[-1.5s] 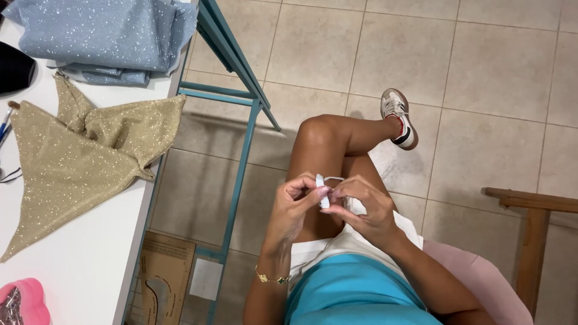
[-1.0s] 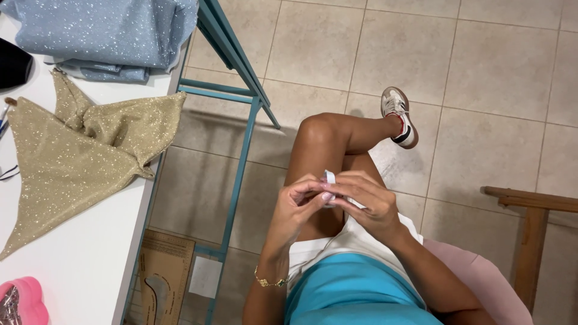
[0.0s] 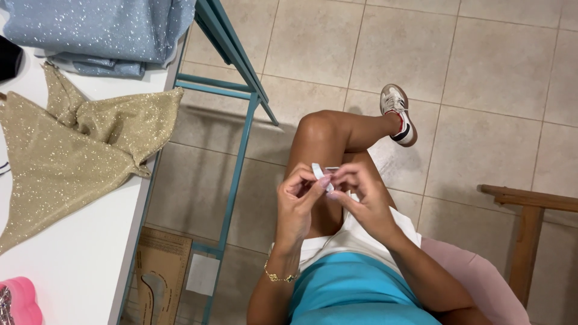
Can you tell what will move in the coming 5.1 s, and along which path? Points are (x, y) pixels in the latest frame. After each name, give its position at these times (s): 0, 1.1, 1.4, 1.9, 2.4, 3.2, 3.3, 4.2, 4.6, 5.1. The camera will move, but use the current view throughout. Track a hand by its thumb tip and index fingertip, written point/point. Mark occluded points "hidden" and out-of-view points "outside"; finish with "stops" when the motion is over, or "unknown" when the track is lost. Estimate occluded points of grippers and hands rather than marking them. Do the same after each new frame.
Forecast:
pale blue fabric strap: (322, 179) (317, 180) (313, 181) (322, 169) (312, 178) (314, 170) (310, 172) (313, 176) (298, 173) (324, 155)
left hand: (334, 177)/(327, 187) (329, 175)/(330, 168) (305, 163)/(309, 160) (337, 180)/(336, 171) (304, 167)/(308, 166) (326, 170)/(330, 165) (313, 168)/(320, 163) (322, 175)/(324, 179) (307, 172)/(307, 167) (338, 220)/(334, 208)
right hand: (328, 191)/(336, 174) (330, 198)/(325, 207) (331, 197)/(328, 206) (332, 188)/(330, 192) (332, 198)/(328, 207) (329, 193)/(325, 202) (332, 196)/(328, 209) (334, 196)/(332, 202) (347, 188)/(338, 196) (324, 164)/(313, 173)

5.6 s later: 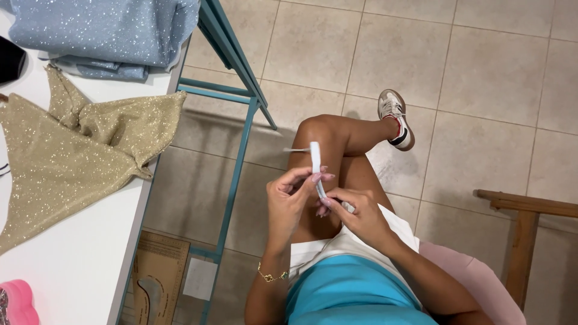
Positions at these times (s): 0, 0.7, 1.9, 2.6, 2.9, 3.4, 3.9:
pale blue fabric strap: (317, 176) (328, 177) (329, 193) (328, 193) (332, 195) (325, 195) (312, 192)
left hand: (325, 176)/(327, 170) (330, 194)/(335, 190) (336, 199)/(338, 204) (334, 204)/(341, 205) (330, 196)/(335, 189) (331, 190)/(329, 200) (295, 175)/(299, 181)
right hand: (322, 199)/(320, 208) (329, 190)/(325, 179) (329, 215)/(328, 213) (328, 208)/(326, 201) (331, 211)/(331, 211) (328, 203)/(340, 194) (332, 208)/(326, 215)

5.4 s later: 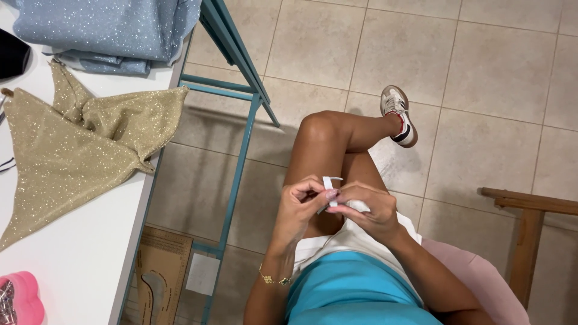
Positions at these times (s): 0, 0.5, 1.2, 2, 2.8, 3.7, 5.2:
pale blue fabric strap: (330, 190) (324, 186) (314, 175) (326, 180) (313, 185) (316, 181) (318, 184)
left hand: (336, 192)/(329, 201) (320, 175)/(319, 182) (325, 176)/(327, 173) (334, 193)/(332, 181) (301, 164)/(301, 175) (318, 174)/(322, 182) (308, 169)/(314, 167)
right hand: (328, 206)/(333, 201) (326, 193)/(327, 206) (327, 195)/(323, 207) (331, 193)/(329, 197) (328, 204)/(327, 208) (326, 197)/(329, 200) (338, 209)/(343, 210)

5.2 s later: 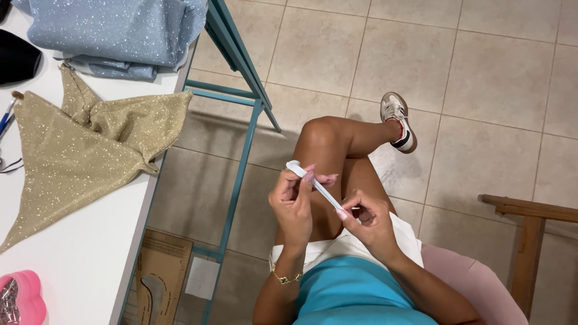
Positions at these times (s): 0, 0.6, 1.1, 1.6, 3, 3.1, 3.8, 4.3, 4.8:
pale blue fabric strap: (319, 187) (300, 178) (300, 181) (319, 184) (329, 187) (330, 185) (327, 191) (312, 189) (324, 181)
left hand: (308, 172)/(315, 170) (277, 149)/(292, 144) (271, 148)/(285, 140) (319, 186)/(323, 187) (325, 197)/(323, 202) (323, 200)/(326, 202) (329, 189)/(325, 192) (298, 173)/(301, 176) (327, 198)/(319, 205)
right hand: (338, 212)/(343, 213) (339, 222)/(346, 221) (350, 233)/(353, 230) (315, 202)/(315, 185) (322, 205)/(323, 191) (323, 205)/(324, 192) (325, 203)/(326, 192) (327, 210)/(328, 220) (319, 203)/(322, 189)

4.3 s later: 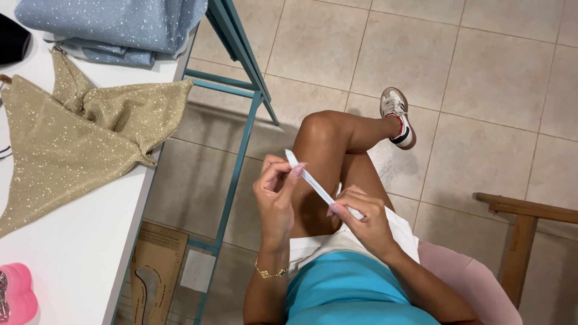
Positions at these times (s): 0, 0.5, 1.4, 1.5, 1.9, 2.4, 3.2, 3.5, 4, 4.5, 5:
pale blue fabric strap: (314, 184) (328, 176) (320, 174) (316, 178) (313, 182) (309, 176) (321, 177) (312, 181) (306, 184) (317, 183) (304, 182)
left hand: (301, 167)/(303, 170) (329, 193)/(321, 200) (326, 176)/(317, 189) (328, 174)/(317, 189) (305, 165)/(306, 174) (309, 168)/(309, 179) (330, 184)/(332, 177) (312, 173)/(314, 179) (288, 161)/(291, 163) (319, 174)/(324, 170) (288, 161)/(292, 155)
right hand: (329, 206)/(329, 216) (322, 199)/(325, 185) (321, 193)/(323, 196) (325, 189)/(324, 204) (327, 198)/(324, 211) (322, 193)/(320, 207) (330, 192)/(325, 199) (324, 196)/(318, 207) (328, 206)/(325, 220) (324, 192)/(318, 201) (329, 205)/(326, 218)

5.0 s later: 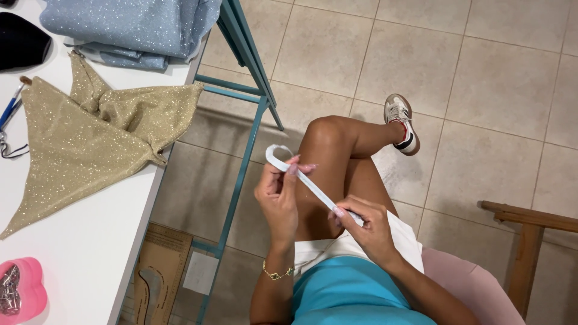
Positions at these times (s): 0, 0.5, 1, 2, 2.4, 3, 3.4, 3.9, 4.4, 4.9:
pale blue fabric strap: (310, 184) (318, 179) (318, 180) (304, 168) (302, 164) (343, 175) (341, 181) (331, 198) (336, 185) (331, 186)
left hand: (294, 164)/(299, 158) (339, 190)/(340, 170) (329, 177)/(340, 171) (290, 144)/(303, 137) (285, 135)/(297, 127) (334, 184)/(348, 187) (322, 187)/(333, 180) (335, 195)/(327, 206) (331, 203)/(336, 206) (336, 199)/(330, 204)
right hand: (334, 207)/(331, 221) (333, 199)/(327, 200) (334, 197)/(331, 208) (338, 209)/(336, 210) (356, 225)/(356, 230) (330, 192)/(329, 175) (333, 206)/(328, 201) (327, 208)/(333, 196) (334, 208)/(336, 200) (331, 208)/(338, 199)

